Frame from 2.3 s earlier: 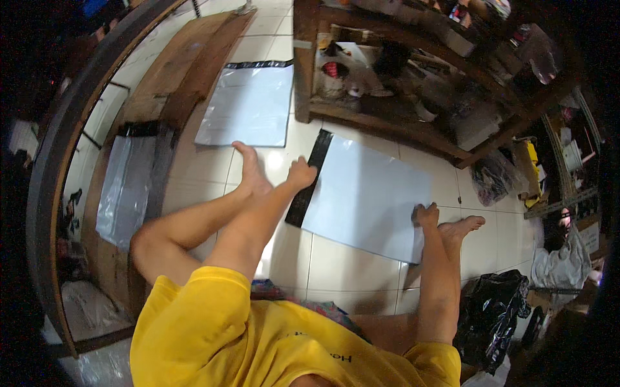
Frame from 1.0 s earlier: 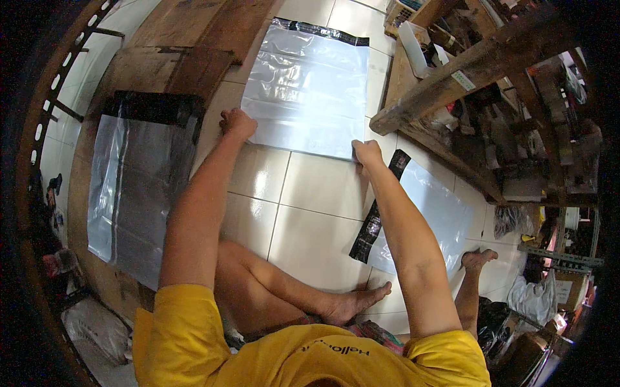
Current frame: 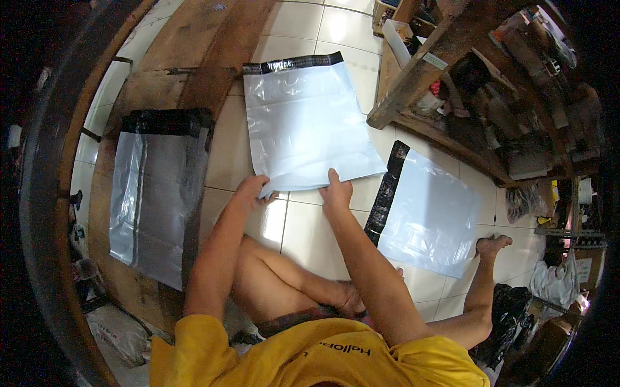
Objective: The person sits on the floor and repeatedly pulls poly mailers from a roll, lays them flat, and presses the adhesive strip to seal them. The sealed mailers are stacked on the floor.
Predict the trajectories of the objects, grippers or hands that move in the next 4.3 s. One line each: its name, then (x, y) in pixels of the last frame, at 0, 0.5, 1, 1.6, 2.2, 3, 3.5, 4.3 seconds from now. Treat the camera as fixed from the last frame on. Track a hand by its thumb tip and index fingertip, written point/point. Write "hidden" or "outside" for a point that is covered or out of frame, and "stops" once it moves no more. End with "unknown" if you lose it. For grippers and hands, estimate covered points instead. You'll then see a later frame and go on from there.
stack of pale blue poly mailers with black flaps: (306, 124) (322, 175) (348, 192) (346, 190) (421, 216) (443, 222) (437, 221) (432, 223)
left hand: (269, 178)/(273, 184) (298, 237)/(288, 249) (297, 142)/(290, 128) (291, 148)/(284, 137) (326, 174)/(325, 167) (397, 190)/(394, 185) (390, 190)/(386, 185) (381, 193)/(378, 189)
right hand: (331, 169)/(334, 166) (370, 205)/(374, 200) (390, 227)/(390, 224) (383, 219)/(386, 213) (474, 223)/(472, 218) (478, 219)/(483, 214) (470, 216)/(476, 212) (465, 219)/(469, 217)

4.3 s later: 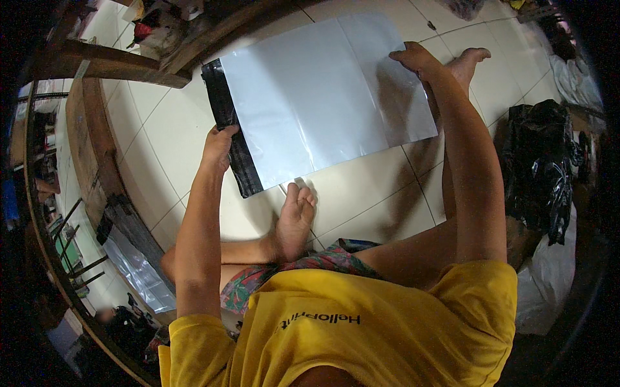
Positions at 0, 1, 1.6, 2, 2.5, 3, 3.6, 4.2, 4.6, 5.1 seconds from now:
stack of pale blue poly mailers with black flaps: (320, 100) (317, 99) (322, 99) (320, 102) (321, 101) (320, 101) (314, 102) (312, 98) (305, 100) (302, 102)
left hand: (235, 127)/(235, 123) (231, 127)/(234, 124) (229, 127)/(232, 124) (224, 130)/(230, 125) (224, 131)/(231, 125) (220, 129)/(222, 126) (225, 126)/(225, 127) (230, 124)/(225, 127) (233, 129)/(222, 130) (384, 125)/(371, 91)
right hand: (387, 55)/(399, 48) (380, 53)/(388, 47) (447, 34)/(452, 48) (462, 41)/(459, 57) (468, 44)/(461, 60) (474, 52)/(456, 62) (439, 43)/(416, 64) (491, 57)/(469, 58) (368, 117)/(377, 82) (368, 118)/(377, 84)

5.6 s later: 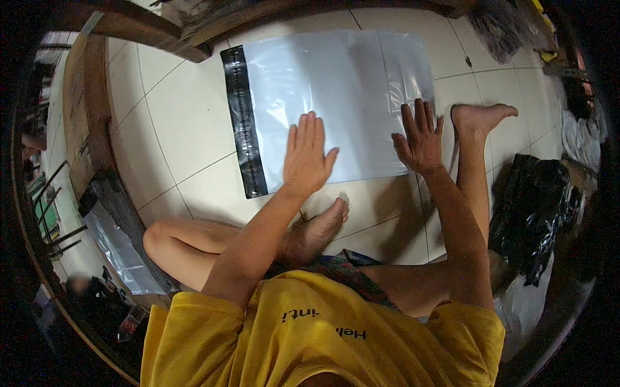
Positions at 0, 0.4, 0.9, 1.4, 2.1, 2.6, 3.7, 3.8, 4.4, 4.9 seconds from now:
stack of pale blue poly mailers with black flaps: (329, 108) (329, 108) (329, 108) (329, 108) (329, 108) (329, 108) (338, 111) (337, 108) (333, 108) (314, 111)
left hand: (335, 149)/(317, 119) (314, 149)/(294, 121) (319, 151)/(299, 124) (383, 73)/(364, 42) (298, 67)/(274, 43) (360, 83)/(347, 54) (261, 119)/(238, 120) (261, 117)/(238, 118) (256, 110)/(253, 110) (260, 110)/(261, 111)
right hand: (395, 135)/(407, 105) (395, 111)/(406, 81) (380, 73)/(394, 42) (382, 76)/(389, 43) (387, 82)/(396, 51) (389, 100)/(402, 68) (420, 99)/(434, 96) (427, 94)/(441, 93) (414, 93)/(420, 82) (384, 102)/(399, 90)

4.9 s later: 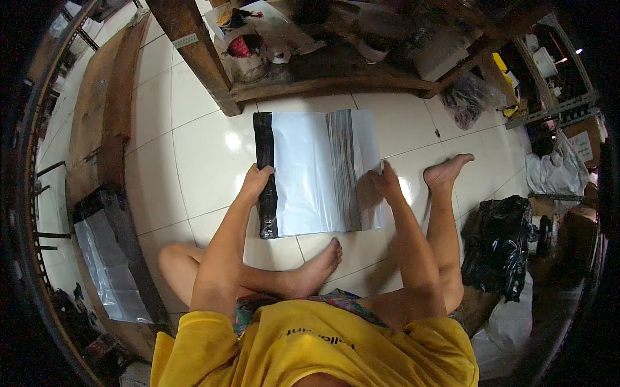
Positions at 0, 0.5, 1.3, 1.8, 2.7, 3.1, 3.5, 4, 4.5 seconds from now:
stack of pale blue poly mailers with black flaps: (318, 174) (314, 174) (305, 172) (308, 150) (317, 148) (307, 164) (314, 168) (316, 173) (320, 168)
left hand: (273, 168)/(271, 170) (281, 173)/(285, 177) (297, 164)/(282, 172) (305, 181)/(282, 171) (292, 207)/(268, 183) (296, 210)/(262, 170) (296, 219)/(260, 174) (303, 216)/(269, 169) (297, 206)/(268, 170)
right hand: (370, 170)/(382, 161) (349, 170)/(362, 157) (317, 166)/(333, 151) (335, 171)/(341, 149) (212, 222)/(203, 133) (266, 164)/(262, 74) (245, 118)/(247, 31) (187, 182)/(187, 88) (259, 106)/(261, 32)

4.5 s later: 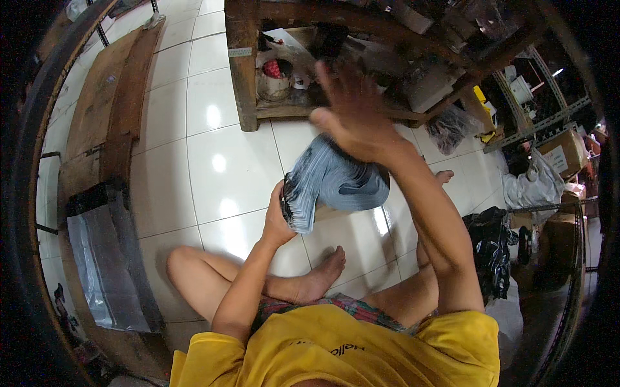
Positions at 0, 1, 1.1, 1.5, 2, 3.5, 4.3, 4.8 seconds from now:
stack of pale blue poly mailers with black flaps: (334, 181) (335, 172) (331, 172) (332, 184) (316, 169) (298, 200) (316, 201) (314, 202)
left hand: (310, 214)/(288, 181) (295, 210)/(285, 181) (297, 208)/(290, 184) (304, 218)/(302, 203) (277, 191)/(271, 190) (260, 197)/(258, 197) (255, 196)/(253, 197) (250, 195)/(240, 193)
right hand: (316, 118)/(326, 63) (386, 210)/(410, 189) (335, 233)/(362, 211) (300, 223)/(335, 207) (360, 191)/(370, 181) (335, 194)/(337, 186) (372, 193)/(383, 191) (370, 192)/(383, 188)

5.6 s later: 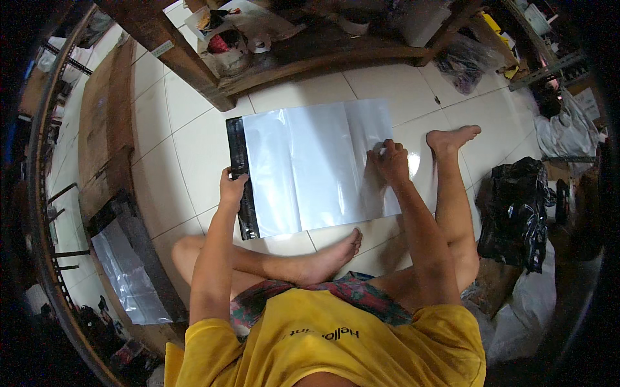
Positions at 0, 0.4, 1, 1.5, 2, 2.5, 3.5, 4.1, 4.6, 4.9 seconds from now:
stack of pale blue poly mailers with black flaps: (315, 167) (297, 169) stops
left hand: (246, 176)/(237, 169) (227, 177)/(220, 171) (236, 175)/(216, 170) (244, 174)/(222, 164) (302, 196)/(284, 172) (283, 195)/(264, 174) (296, 138)/(275, 117) (269, 139)/(250, 120) (348, 187)/(337, 160) (309, 201)/(289, 178)
right hand: (372, 155)/(386, 145) (356, 156)/(368, 147) (354, 181)/(365, 155) (347, 196)/(357, 166) (351, 196)/(358, 166) (344, 147)/(353, 116) (341, 134)/(350, 105) (350, 191)/(357, 161) (346, 199)/(350, 166) (347, 198)/(350, 166)

